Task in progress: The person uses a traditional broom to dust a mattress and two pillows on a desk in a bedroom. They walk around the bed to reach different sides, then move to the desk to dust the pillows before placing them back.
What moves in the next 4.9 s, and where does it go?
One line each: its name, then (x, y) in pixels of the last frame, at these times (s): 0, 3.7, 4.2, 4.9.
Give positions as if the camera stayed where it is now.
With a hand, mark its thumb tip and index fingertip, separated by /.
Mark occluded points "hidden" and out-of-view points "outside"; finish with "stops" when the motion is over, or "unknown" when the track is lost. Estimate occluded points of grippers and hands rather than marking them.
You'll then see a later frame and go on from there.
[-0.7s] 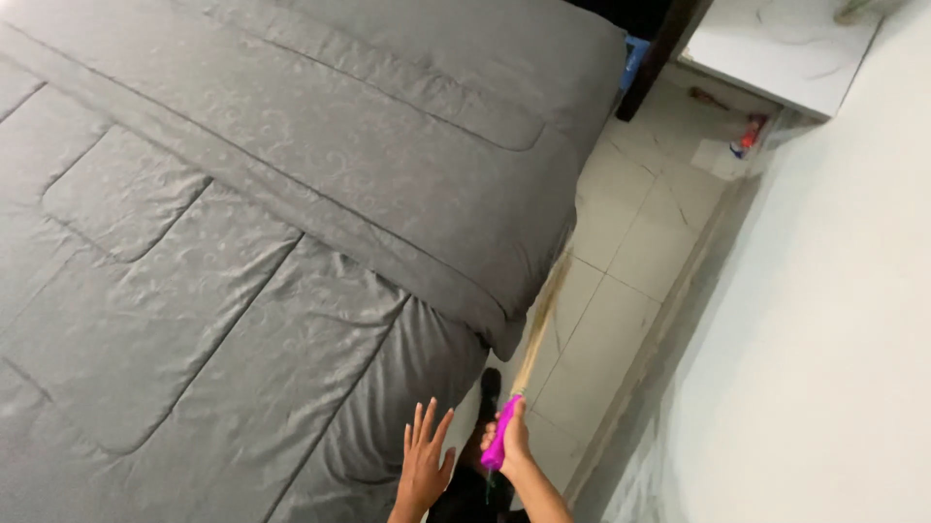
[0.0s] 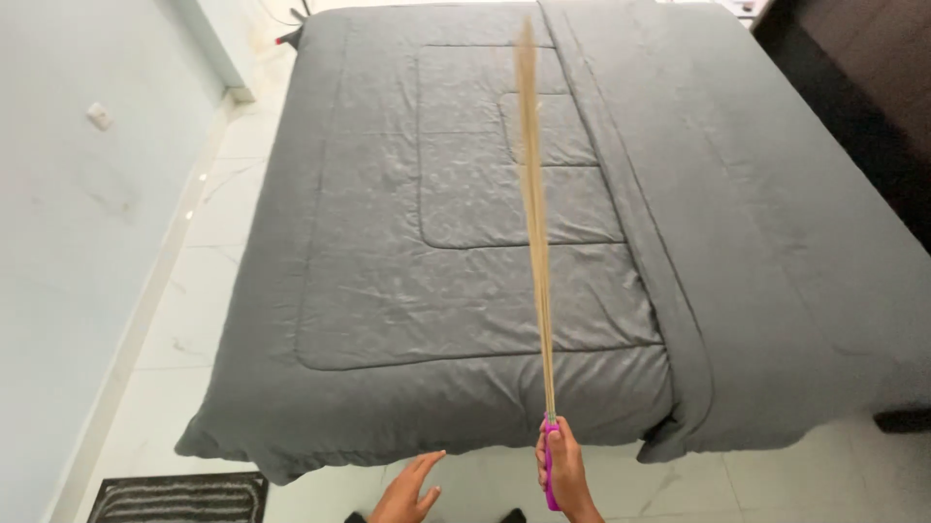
stick broom with purple handle: (540, 276) hidden hidden outside

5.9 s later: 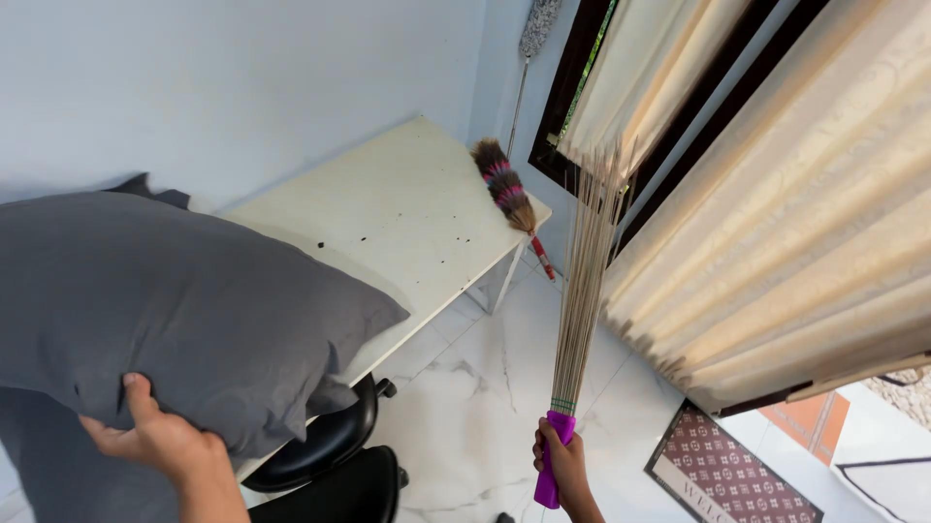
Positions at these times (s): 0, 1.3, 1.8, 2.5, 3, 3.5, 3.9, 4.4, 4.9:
stick broom with purple handle: (576, 327) (570, 173) (575, 146) (703, 244) outside outside outside hidden hidden
dark gray pillow: (175, 312) (318, 274) stops
brown and pink feather duster: (512, 200) (509, 205) (525, 200) (662, 293) (844, 516) outside outside outside outside
left hand: (139, 379)/(89, 397) (544, 233)/(515, 225) (565, 216)/(553, 214) (690, 321)/(687, 320) outside outside outside outside unknown
right hand: (542, 422)/(541, 436) (580, 229)/(582, 240) (605, 202)/(612, 213) (748, 362)/(752, 364) outside outside outside unknown

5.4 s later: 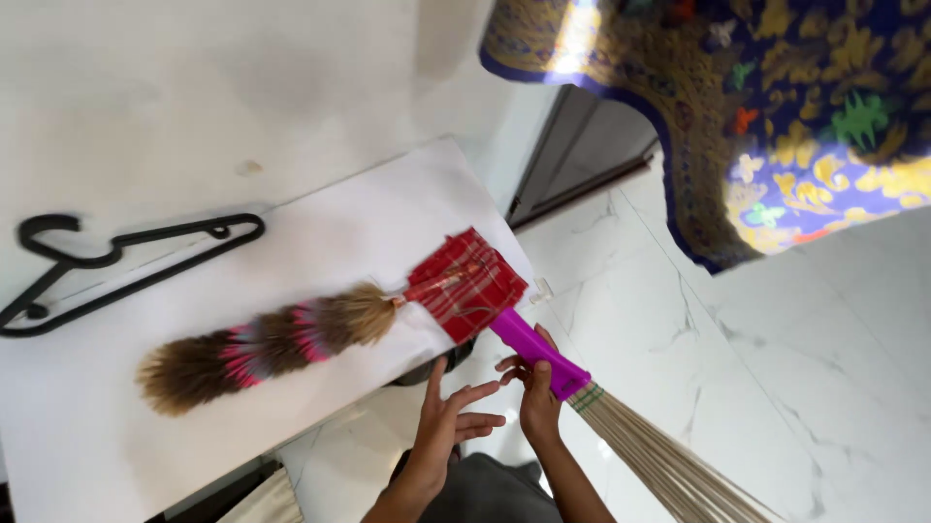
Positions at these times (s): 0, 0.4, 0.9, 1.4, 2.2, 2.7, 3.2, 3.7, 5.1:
stick broom with purple handle: (647, 447) outside outside outside outside outside outside hidden outside
left hand: (456, 382)/(428, 364) (607, 440)/(619, 421) outside outside outside outside outside outside outside
right hand: (547, 360)/(539, 328) (672, 493)/(664, 449) outside outside outside outside outside outside outside

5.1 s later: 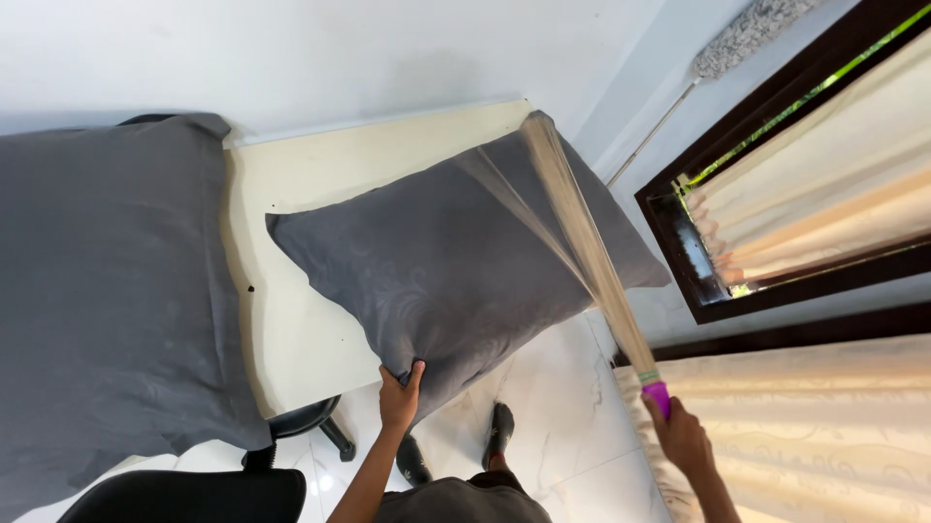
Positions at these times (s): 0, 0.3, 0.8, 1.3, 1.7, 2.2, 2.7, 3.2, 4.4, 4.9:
stick broom with purple handle: (602, 276) (714, 210) (709, 194) (704, 303) (539, 268) (651, 289) (725, 195) (698, 181) (396, 333) (606, 238)
dark gray pillow: (465, 261) (466, 255) (459, 265) (461, 261) (486, 232) (486, 254) (471, 270) (464, 283) (481, 281) (465, 273)
left hand: (422, 365)/(393, 365) (410, 359)/(387, 354) (388, 357)/(360, 365) (410, 348)/(382, 345) (473, 312)/(451, 298) (446, 362)/(419, 345) (433, 390)/(406, 373) (414, 400)/(390, 385) (293, 362)/(285, 353) (448, 390)/(432, 353)
right hand: (650, 396)/(667, 412) (694, 366)/(687, 377) (691, 366)/(681, 380) (678, 415)/(669, 444) (578, 435)/(592, 424) (609, 468)/(609, 469) (653, 380)/(658, 392) (676, 370)/(676, 397) (502, 496)/(518, 469) (674, 348)/(713, 346)

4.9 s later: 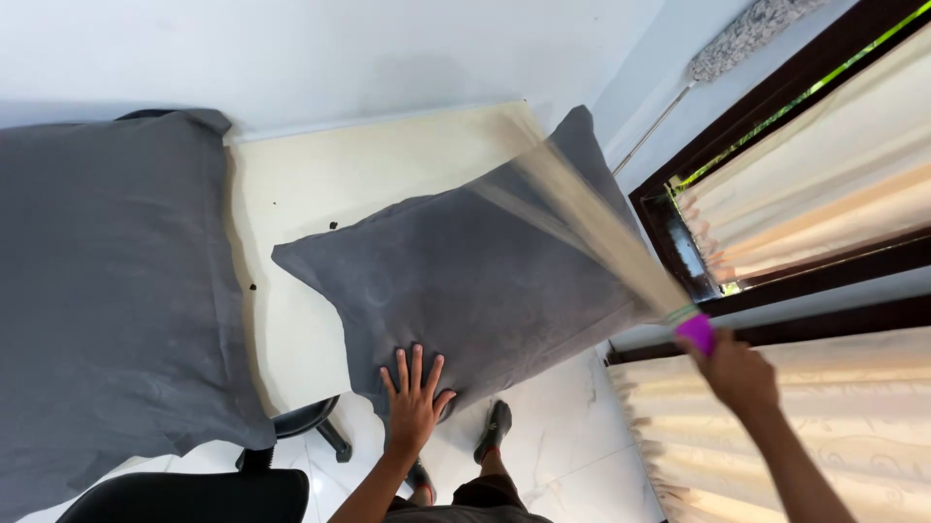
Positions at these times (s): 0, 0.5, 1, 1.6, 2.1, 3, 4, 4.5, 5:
stick broom with purple handle: (611, 244) (643, 263) (678, 334) (695, 369) (663, 210) (565, 213) (572, 232) (583, 228) (540, 224)
dark gray pillow: (473, 276) (475, 280) (484, 282) (496, 291) (500, 289) (414, 309) (406, 223) (413, 227) (453, 217)
left hand: (455, 392)/(440, 355) (458, 391)/(444, 351) (457, 386)/(442, 345) (430, 358)/(410, 328) (377, 315)/(361, 320) (253, 336)/(211, 362) (269, 327)/(277, 308) (328, 311)/(303, 312) (438, 306)/(423, 296)
right hand: (678, 351)/(715, 350) (695, 369)/(720, 381) (685, 438)/(691, 474) (691, 448)/(693, 485) (663, 344)/(660, 359) (578, 276)/(592, 271) (598, 270)/(609, 264) (587, 317)/(617, 324) (579, 361)/(597, 352)

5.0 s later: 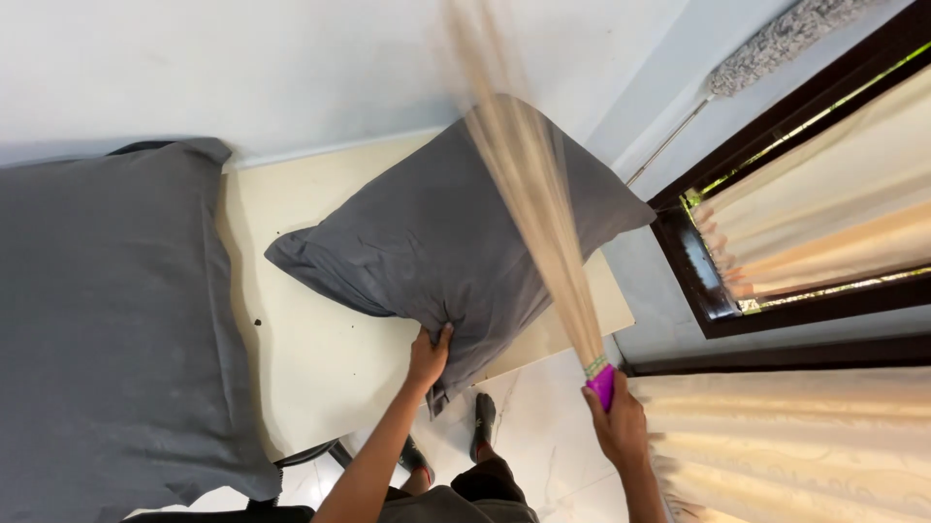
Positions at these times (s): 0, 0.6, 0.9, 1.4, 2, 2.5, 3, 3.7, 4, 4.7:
stick broom with purple handle: (550, 240) (738, 323) (590, 306) (747, 254) (607, 265) (645, 290) (732, 260) (509, 307) (544, 315) (476, 362)
dark gray pillow: (458, 232) (464, 294) (465, 311) (456, 330) (453, 330) (464, 305) (506, 248) (518, 260) (518, 260) (526, 250)
left hand: (446, 325)/(430, 314) (403, 399)/(366, 396) (404, 417)/(374, 409) (349, 441)/(321, 440) (356, 452)/(323, 456) (373, 385)/(346, 376) (433, 330)/(410, 308) (422, 454)/(423, 437) (423, 439)/(420, 426) (413, 373)/(391, 370)
right hand: (593, 385)/(612, 374) (716, 406)/(730, 414) (688, 448)/(703, 426) (686, 408)/(678, 403) (651, 416)/(651, 415) (665, 424)/(653, 437) (611, 383)/(601, 378) (543, 471)/(554, 462) (583, 495)/(589, 489) (608, 498)/(624, 466)

